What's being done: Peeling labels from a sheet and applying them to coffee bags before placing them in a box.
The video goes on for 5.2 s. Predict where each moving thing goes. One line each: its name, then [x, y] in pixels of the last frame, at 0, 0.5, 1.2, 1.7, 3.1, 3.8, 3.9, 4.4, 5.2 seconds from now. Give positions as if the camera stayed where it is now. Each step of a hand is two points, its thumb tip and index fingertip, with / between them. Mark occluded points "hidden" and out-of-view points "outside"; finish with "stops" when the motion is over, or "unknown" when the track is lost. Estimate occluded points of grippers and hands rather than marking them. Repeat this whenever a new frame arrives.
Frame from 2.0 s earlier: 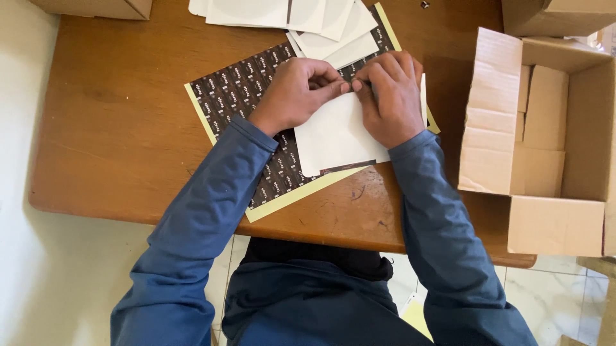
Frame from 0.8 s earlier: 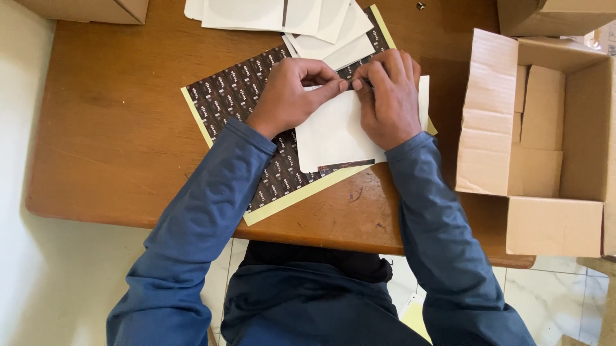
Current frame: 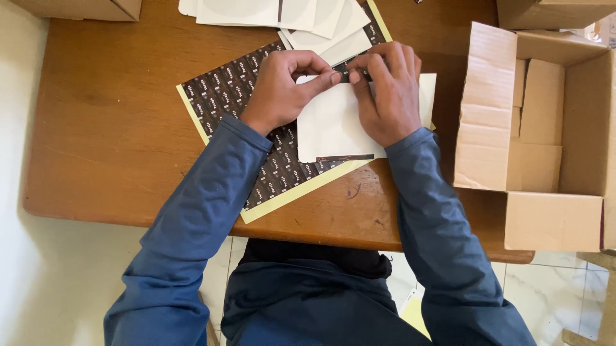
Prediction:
white coffee pouch with dark Toraja label: [365, 117] [370, 118] [379, 120] [361, 119] [333, 115] [325, 64] [321, 66] [321, 82] [333, 104]
left hand: [342, 75]/[333, 80] [340, 74]/[335, 81] [347, 79]/[341, 82] [334, 66]/[323, 73] [305, 37]/[294, 62] [289, 39]/[284, 17] [281, 24]/[286, 17] [288, 19]/[292, 41] [322, 47]/[294, 84]
right hand: [354, 70]/[355, 68] [358, 70]/[356, 72] [358, 68]/[361, 75] [358, 64]/[366, 72] [356, 68]/[365, 71] [383, 51]/[378, 65] [382, 49]/[375, 46] [391, 50]/[422, 11] [347, 71]/[353, 52]

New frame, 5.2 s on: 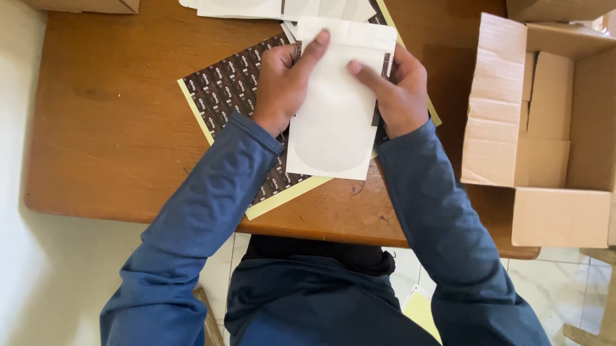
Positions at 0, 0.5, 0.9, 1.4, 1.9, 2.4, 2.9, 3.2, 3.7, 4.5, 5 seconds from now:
white coffee pouch with dark Toraja label: [337, 98] [347, 95] [344, 97] [343, 101] [342, 106] [343, 81] [343, 82] [341, 81] [343, 82] [341, 70] [340, 67]
left hand: [325, 39]/[296, 78] [291, 30]/[291, 16] [302, 28]/[325, 26] [333, 56]/[317, 19] [327, 50]/[321, 48] [338, 18]/[326, 36] [351, 48]/[337, 26] [329, 22]/[300, 57] [352, 58]/[340, 33] [349, 46]/[338, 27] [311, 11]/[302, 51]
right hand: [351, 64]/[357, 45] [381, 44]/[363, 47] [367, 54]/[357, 46] [367, 58]/[374, 33] [354, 67]/[359, 55] [352, 28]/[354, 14] [371, 16]/[361, 28] [358, 32]/[356, 19] [383, 10]/[361, 27] [366, 27]/[355, 30] [341, 48]/[350, 35]

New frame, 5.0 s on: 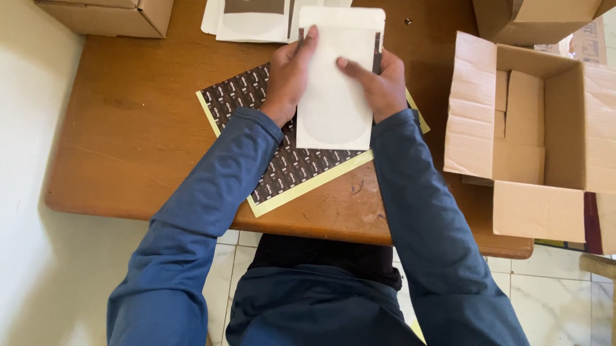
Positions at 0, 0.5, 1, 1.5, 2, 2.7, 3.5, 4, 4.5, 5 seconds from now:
white coffee pouch with dark Toraja label: [338, 79] [340, 76] [342, 70] [340, 61] [341, 58] [344, 55] [343, 51] [339, 45] stops
left hand: [313, 32]/[306, 66] [340, 56]/[337, 50] [346, 60]/[336, 45] [327, 39]/[309, 68] [344, 62]/[337, 51] [349, 69]/[337, 49] [347, 64]/[338, 51] [283, 23]/[326, 38] [295, 27]/[317, 45] [293, 29]/[317, 47]
right hand: [339, 63]/[346, 54] [368, 39]/[353, 48] [362, 42]/[356, 61] [345, 58]/[347, 52] [369, 37]/[355, 53] [380, 36]/[359, 40] [388, 34]/[397, 42] [354, 47]/[350, 44] [353, 63]/[381, 22] [342, 65]/[359, 41]

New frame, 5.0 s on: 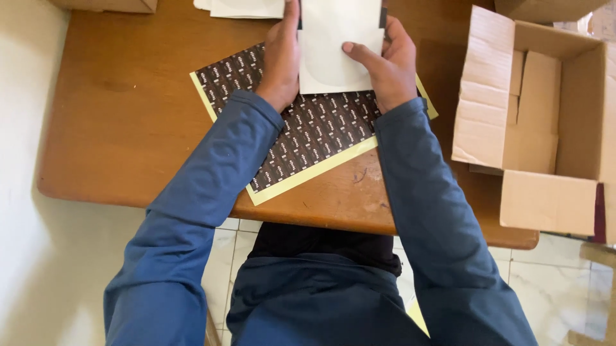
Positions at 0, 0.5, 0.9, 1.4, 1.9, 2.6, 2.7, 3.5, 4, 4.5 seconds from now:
white coffee pouch with dark Toraja label: [341, 21] [342, 29] [337, 24] [341, 17] [346, 22] [347, 19] [347, 18] [347, 11] [348, 8] outside
left hand: [293, 4]/[319, 24] [299, 7]/[314, 37] [288, 5]/[317, 20] [296, 0]/[298, 34] [347, 37]/[333, 20] [340, 27]/[338, 29] [324, 16]/[310, 51] [304, 8]/[324, 17] [314, 10]/[300, 47] [331, 23]/[339, 24]
right hand: [345, 45]/[364, 18] [347, 46]/[362, 25] [395, 27]/[382, 17] [344, 39]/[365, 22] [364, 29]/[361, 22] [369, 26]/[362, 26] [382, 21]/[363, 32] [346, 41]/[351, 29] [385, 21]/[362, 26] [365, 31]/[360, 31]

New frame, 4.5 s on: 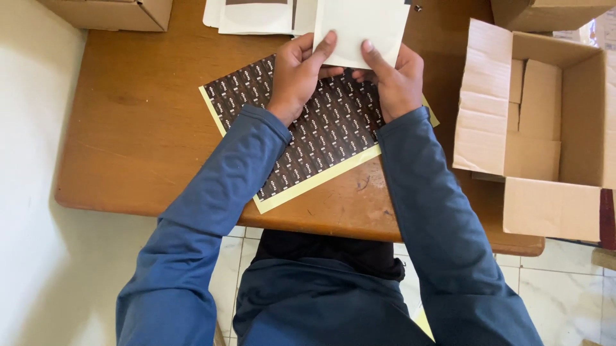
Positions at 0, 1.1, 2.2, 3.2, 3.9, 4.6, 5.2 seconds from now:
white coffee pouch with dark Toraja label: [362, 10] [351, 10] [357, 24] [357, 29] [352, 32] [349, 25] [345, 25]
left hand: [332, 37]/[340, 37] [345, 50]/[342, 51] [338, 37]/[344, 34] [339, 40]/[343, 35] [330, 36]/[337, 39] [310, 26]/[328, 25] [335, 40]/[331, 29]
right hand: [365, 44]/[361, 43] [353, 55]/[365, 42] [377, 36]/[373, 28] [396, 30]/[373, 28] [393, 32]/[368, 31] [411, 26]/[388, 39] [373, 37]/[362, 38]

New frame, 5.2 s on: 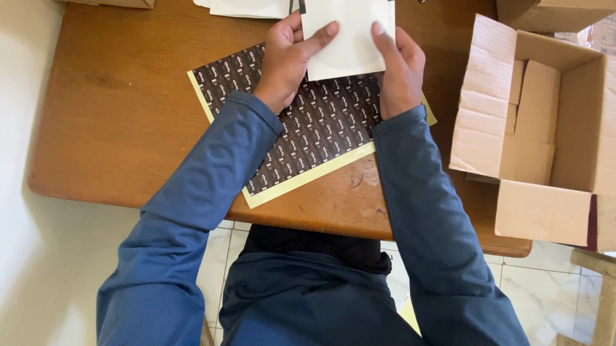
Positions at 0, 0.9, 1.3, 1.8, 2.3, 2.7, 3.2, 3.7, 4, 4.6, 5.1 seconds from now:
white coffee pouch with dark Toraja label: [346, 12] outside [362, 1] [347, 5] [348, 11] [341, 25] [336, 27] [348, 38] [349, 62] [341, 111] [338, 117]
left hand: [335, 28]/[331, 15] [350, 34]/outside [364, 45]/outside [325, 26]/outside [335, 46]/[320, 3] [328, 18]/[322, 5] [318, 16]/[318, 10] [309, 10]/[326, 27] [334, 24]/outside [350, 48]/[346, 35] [345, 27]/[325, 61]
right hand: [376, 27]/[364, 27] [384, 26]/[375, 32] [384, 35]/[360, 42] [369, 31]/[384, 6] [376, 31]/[390, 13] [375, 34]/[373, 27] [369, 33]/[365, 45] [388, 24]/[377, 38] [373, 57]/[371, 57] [350, 64]/[356, 63] [341, 66]/[346, 66]

